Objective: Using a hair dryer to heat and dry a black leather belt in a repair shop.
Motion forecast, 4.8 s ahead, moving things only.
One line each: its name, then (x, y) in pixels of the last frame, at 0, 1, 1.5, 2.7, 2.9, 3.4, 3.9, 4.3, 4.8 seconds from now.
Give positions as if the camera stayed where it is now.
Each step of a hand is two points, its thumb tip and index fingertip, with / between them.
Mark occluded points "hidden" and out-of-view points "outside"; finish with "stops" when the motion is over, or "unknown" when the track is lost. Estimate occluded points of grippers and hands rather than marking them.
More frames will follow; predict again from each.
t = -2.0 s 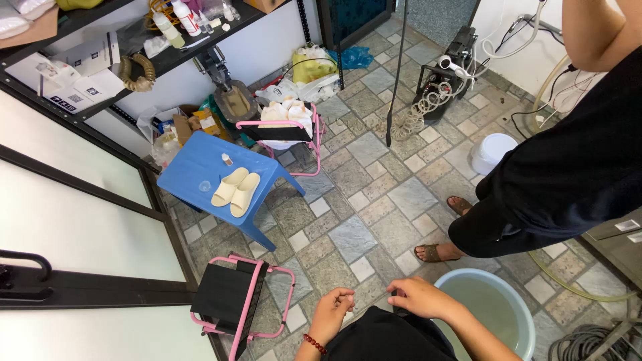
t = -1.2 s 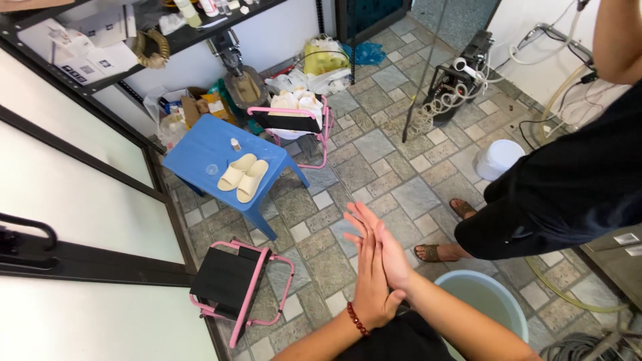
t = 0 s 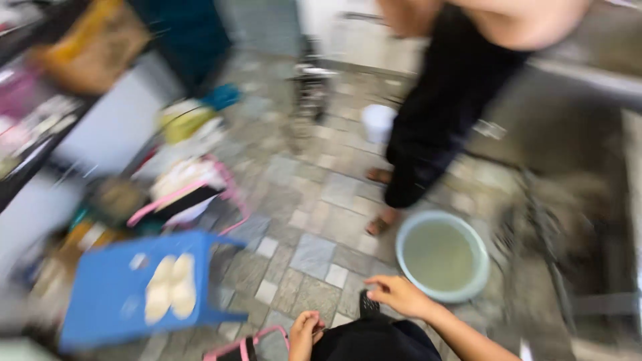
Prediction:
left hand: (315, 315)/(318, 314) outside outside outside outside outside outside outside outside
right hand: (370, 296)/(367, 285) outside outside outside outside outside outside (472, 349)/(472, 336) (458, 321)/(454, 309)

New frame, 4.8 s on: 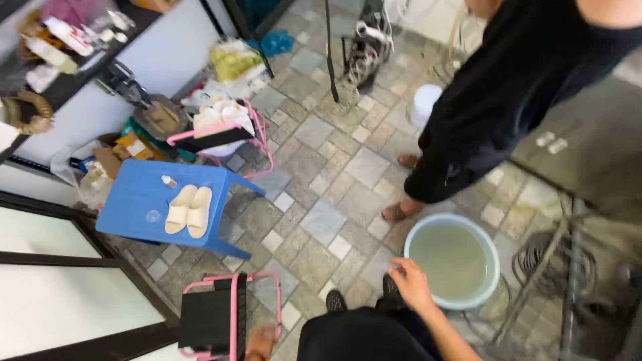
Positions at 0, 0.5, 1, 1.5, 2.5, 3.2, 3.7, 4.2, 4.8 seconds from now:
left hand: (278, 329)/(277, 321) (302, 350)/(295, 344) (305, 351)/(298, 344) (305, 354)/(299, 347) (301, 351)/(299, 343) (297, 348)/(301, 339) (301, 350)/(304, 344) (304, 345)/(304, 339) (293, 314)/(287, 308)
right hand: (390, 267)/(392, 257) (403, 264)/(402, 254) (408, 262)/(407, 253) (407, 266)/(406, 256) (403, 266)/(402, 257) (400, 268)/(398, 259) (399, 269)/(397, 259) (398, 269)/(396, 258) (393, 279)/(387, 272)

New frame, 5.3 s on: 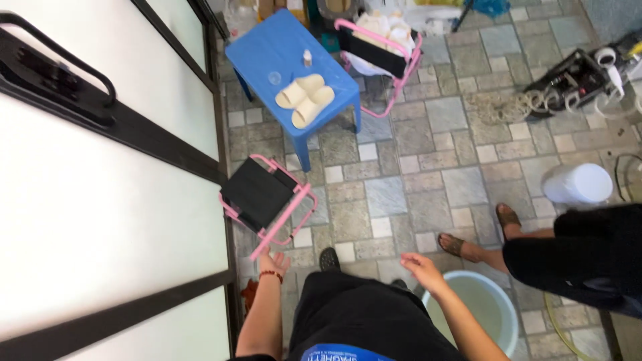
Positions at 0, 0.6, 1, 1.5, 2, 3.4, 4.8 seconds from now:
cream slide sandal: (299, 91) (299, 91) (299, 91) (299, 91) (306, 84) outside outside
cream slide sandal: (312, 106) (312, 106) (312, 106) (312, 106) (332, 115) (278, 45) (278, 45)
pink folding chair with black seat: (264, 199) (259, 201) (252, 202) (255, 104) stops
left hand: (268, 244)/(269, 247) (266, 256)/(266, 256) (210, 261)/(197, 271) (285, 155)/(273, 149) (312, 100)/(298, 108) (253, 54)/(238, 41) (303, 75)/(295, 66)
right hand: (402, 260)/(400, 254) (403, 243)/(400, 244) (399, 173)/(397, 177) (335, 115)/(335, 117) (329, 129)/(329, 129) (324, 48)/(323, 53) (399, 146)/(399, 154)

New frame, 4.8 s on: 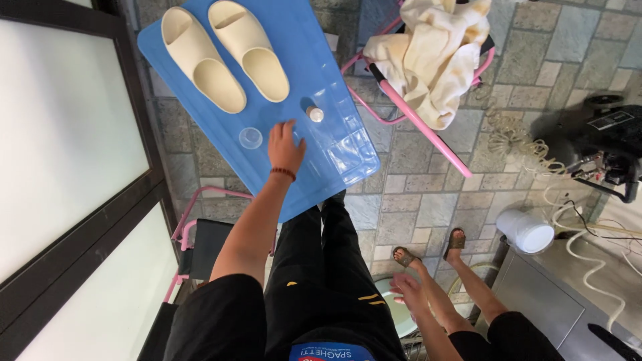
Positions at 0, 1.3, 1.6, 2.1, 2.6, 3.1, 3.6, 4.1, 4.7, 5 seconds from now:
small white leather care bottle: (314, 113) (407, 289) (412, 315) (419, 312) (421, 327) outside outside outside (367, 286) (351, 200)
left hand: (303, 140)/(295, 122) outside outside outside outside outside outside outside (360, 284)/(369, 251) (320, 279)/(313, 247)
right hand: (396, 277)/(392, 278) outside/(460, 346) outside outside/(443, 338) outside/(452, 360) outside outside outside (373, 294)/(378, 280) (354, 202)/(355, 193)

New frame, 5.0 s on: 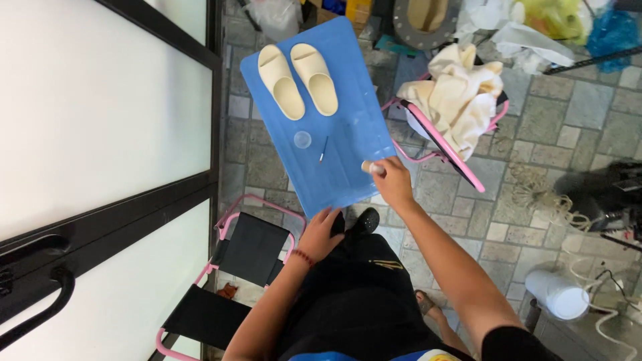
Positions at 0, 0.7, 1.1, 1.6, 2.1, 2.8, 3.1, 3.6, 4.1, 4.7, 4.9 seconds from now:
small white leather care bottle: (372, 167) (351, 142) (351, 142) (351, 142) (351, 142) (351, 142) (351, 142) (351, 142) (351, 142) hidden hidden
left hand: (341, 237)/(337, 208) (273, 269)/(266, 260) (258, 261)/(257, 255) unknown
right hand: (374, 171)/(376, 163) (366, 145)/(367, 127) (396, 222)/(401, 213) (386, 306)/(384, 299) (386, 291)/(388, 283) (374, 293)/(374, 292) (349, 328)/(351, 325) (351, 347)/(355, 339) (359, 351)/(363, 343) (407, 340)/(409, 329) (431, 336)/(432, 323)

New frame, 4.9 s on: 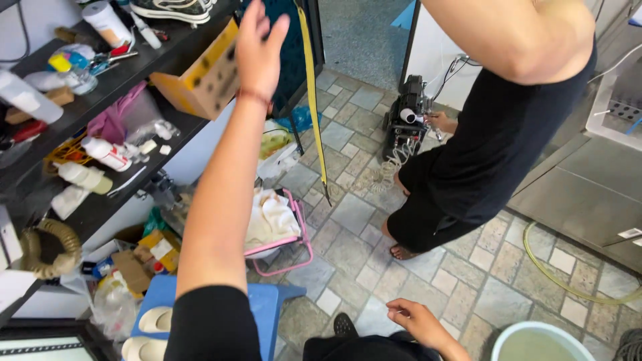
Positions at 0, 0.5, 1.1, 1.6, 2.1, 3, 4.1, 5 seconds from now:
black leather belt with yellow tape: (312, 100) (312, 100) (307, 16) (295, 19) outside outside (349, 10) (352, 3)
white and pink hair dryer: (411, 116) (411, 116) (411, 116) (411, 116) (411, 116) (428, 109) outside outside
left hand: (284, 27)/(261, 5) outside outside outside/(281, 4) outside outside outside outside
right hand: (390, 314)/(388, 307) (392, 244)/(387, 241) (375, 181)/(368, 183) (388, 146)/(385, 145) (434, 144)/(439, 136) (441, 136)/(437, 133) (400, 17)/outside outside

